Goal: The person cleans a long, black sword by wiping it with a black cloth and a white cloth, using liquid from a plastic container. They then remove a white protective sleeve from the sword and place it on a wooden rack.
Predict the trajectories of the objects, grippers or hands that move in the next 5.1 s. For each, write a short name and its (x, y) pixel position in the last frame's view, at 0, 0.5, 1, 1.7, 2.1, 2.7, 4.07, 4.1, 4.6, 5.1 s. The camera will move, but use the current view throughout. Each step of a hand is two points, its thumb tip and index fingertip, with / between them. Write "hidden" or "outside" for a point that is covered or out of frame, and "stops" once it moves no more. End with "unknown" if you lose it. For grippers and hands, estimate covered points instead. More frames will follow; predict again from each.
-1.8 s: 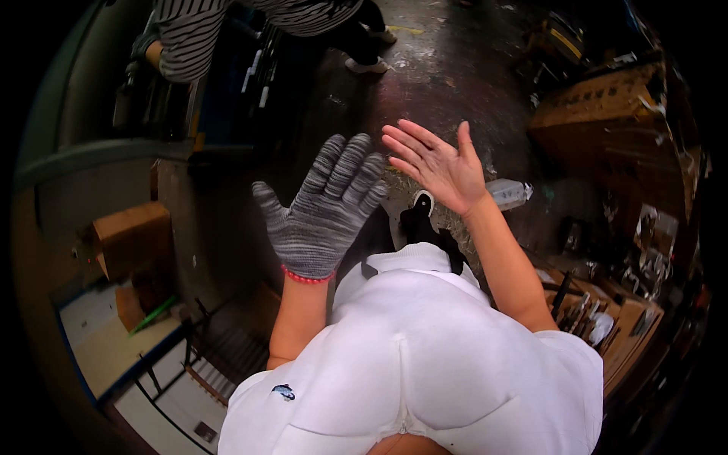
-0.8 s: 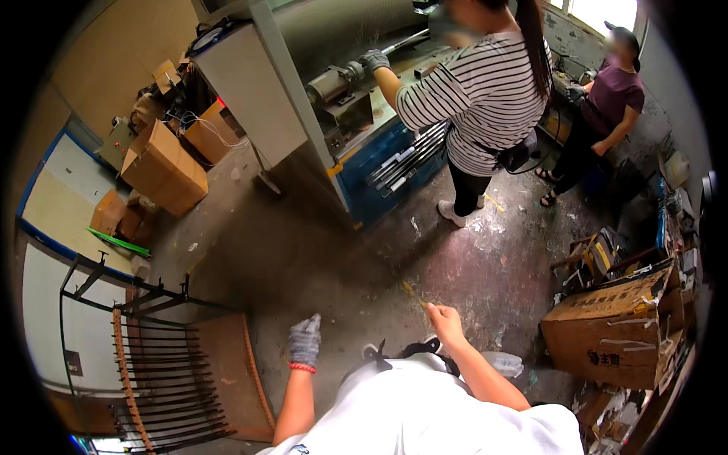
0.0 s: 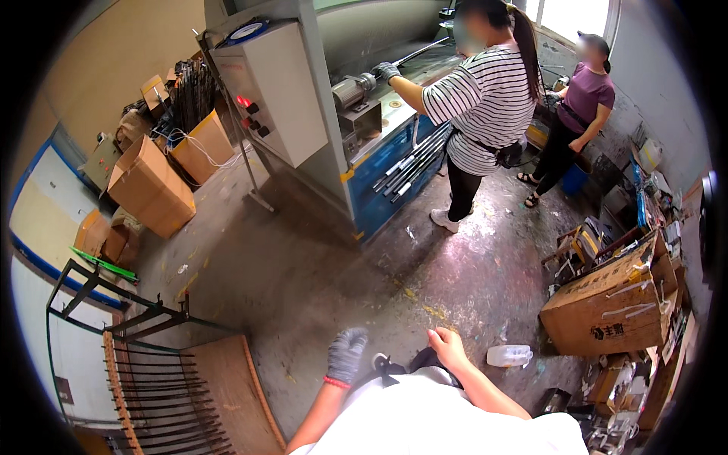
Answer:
long black tapered rod: (415, 53) (415, 53) (415, 53) (415, 53) (415, 53) (415, 53) (500, 363) (488, 383) outside hidden
white wrapping tape strip: hidden hidden hidden (452, 56) (452, 56) (452, 56) (400, 298) (391, 304) (353, 344) (323, 363)
left hand: (362, 337)/(363, 333) (371, 351)/(371, 352) (362, 355)/(360, 355) (437, 381)/(432, 379) (455, 387)/(449, 385) (456, 393)/(447, 394) (511, 429)/(505, 424) (500, 442)/(494, 440) outside outside
right hand: (430, 333)/(433, 345) (421, 338)/(425, 343) (417, 361)/(421, 358) (481, 367)/(483, 364) (511, 316)/(504, 322) (566, 199)/(542, 202) (514, 432)/(507, 428) (512, 437)/(505, 432) outside unknown

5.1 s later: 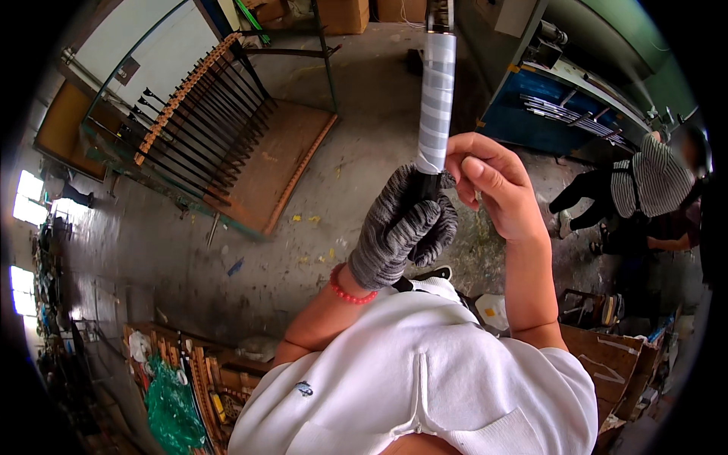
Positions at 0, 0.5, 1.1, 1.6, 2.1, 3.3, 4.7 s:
long black tapered rod: (440, 17) (465, 42) (439, 46) (473, 47) (489, 30) (412, 40) (471, 53)
white wrapping tape strip: (436, 102) (448, 126) (427, 133) (446, 133) (471, 123) (523, 158) (591, 168)
left hand: (437, 206)/(444, 186) (442, 242)/(447, 206) (428, 213)/(416, 195) (436, 188)/(425, 168) (470, 172)/(472, 167) (432, 143)/(438, 155) (523, 151)/(525, 151)
right hand: (471, 159)/(441, 157) (427, 210)/(444, 196) (422, 196)/(449, 198) (456, 214)/(479, 221) (490, 205)/(515, 221) (611, 212)/(616, 224) (699, 265)/(691, 287)

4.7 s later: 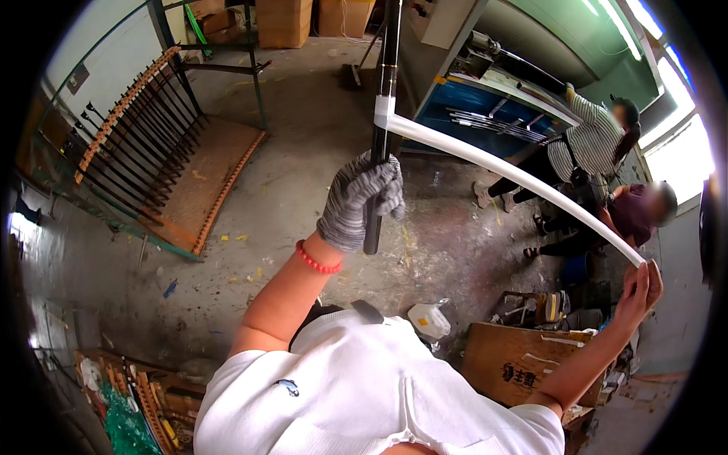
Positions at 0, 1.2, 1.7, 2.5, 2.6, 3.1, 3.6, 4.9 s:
long black tapered rod: (389, 66) (519, 150) (525, 164) (431, 173) (421, 174) (409, 209) (357, 222) (110, 124)
white wrapping tape strip: (518, 174) (550, 209) (555, 221) (577, 354) (571, 356) hidden hidden hidden
left hand: (396, 163)/(402, 163) (504, 216)/(508, 220) (499, 224)/(505, 228) (428, 212)/(443, 218) (418, 213)/(432, 220) (411, 233)/(422, 239) (356, 246)/(371, 251) (213, 299)/(218, 296)
right hand: (645, 263)/(637, 285) (636, 288)/(629, 300) (633, 299)/(626, 310) (597, 374)/(598, 378) (597, 376)/(598, 379) (569, 279)/(571, 267) (373, 304)/(358, 295) (102, 99)/(99, 97)

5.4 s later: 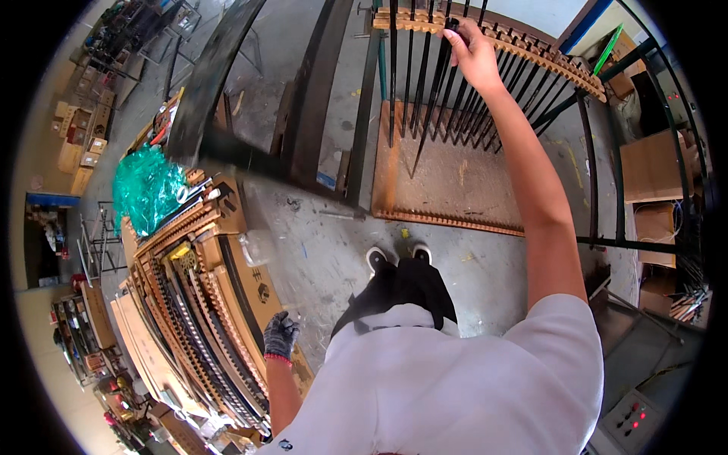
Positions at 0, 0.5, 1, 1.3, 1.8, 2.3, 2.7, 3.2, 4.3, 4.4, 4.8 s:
long black tapered rod: (438, 80) (430, 39) (423, 25) (419, 21) (417, 25) (423, 21) (443, 38) (479, 89) (160, 306) (142, 271) (132, 113)
left hand: (278, 313)/(284, 315) (321, 309)/(327, 310) (340, 311)/(347, 310) (343, 308)/(349, 307) (349, 310)/(355, 309) (353, 308)/(358, 306) (350, 298)/(355, 297) (340, 297)/(347, 295) (321, 391)/(324, 389) (295, 359)/(299, 357) (231, 284)/(236, 292)
right hand: (449, 32)/(449, 28) outside outside outside outside outside (453, 19)/(448, 0) (504, 61)/(502, 37) (130, 274)/(108, 267) (114, 234)/(93, 226) (123, 71)/(114, 59)

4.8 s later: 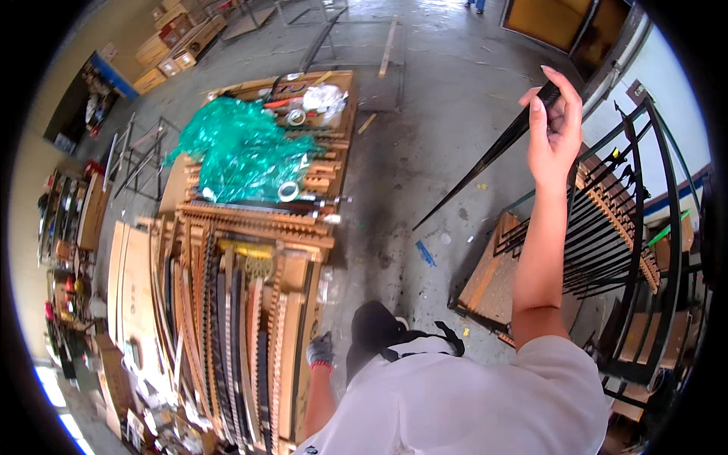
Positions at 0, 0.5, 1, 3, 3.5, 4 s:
long black tapered rod: (491, 155) (488, 28) (520, 5) (629, 57) (652, 76) (666, 94)
left hand: (330, 335)/(328, 343) (304, 223)/(304, 226) (370, 91)/(374, 97) (553, 35)/(554, 37) (565, 54)/(564, 55) (609, 75)/(608, 75)
right hand: (537, 100)/(547, 72) outside outside (639, 49)/(642, 51) (657, 72)/(659, 72) (670, 93)/(673, 93)

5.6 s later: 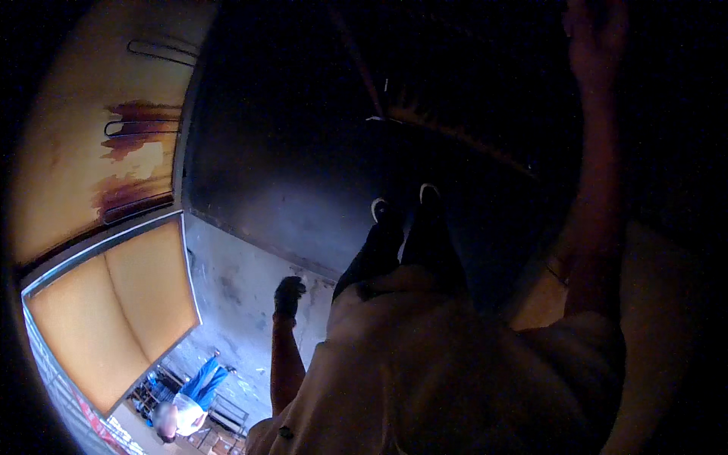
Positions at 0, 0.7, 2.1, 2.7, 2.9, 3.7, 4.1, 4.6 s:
long black tapered rod: hidden hidden hidden (320, 75) (222, 240) (185, 381) (182, 386) (207, 407)
left hand: (297, 284)/(301, 279) (332, 298)/(335, 297) (352, 288)/(351, 283) (383, 306)/(381, 304) (394, 328)/(392, 327) (371, 349)/(376, 347) (339, 356)/(345, 353) (337, 372)/(342, 371)

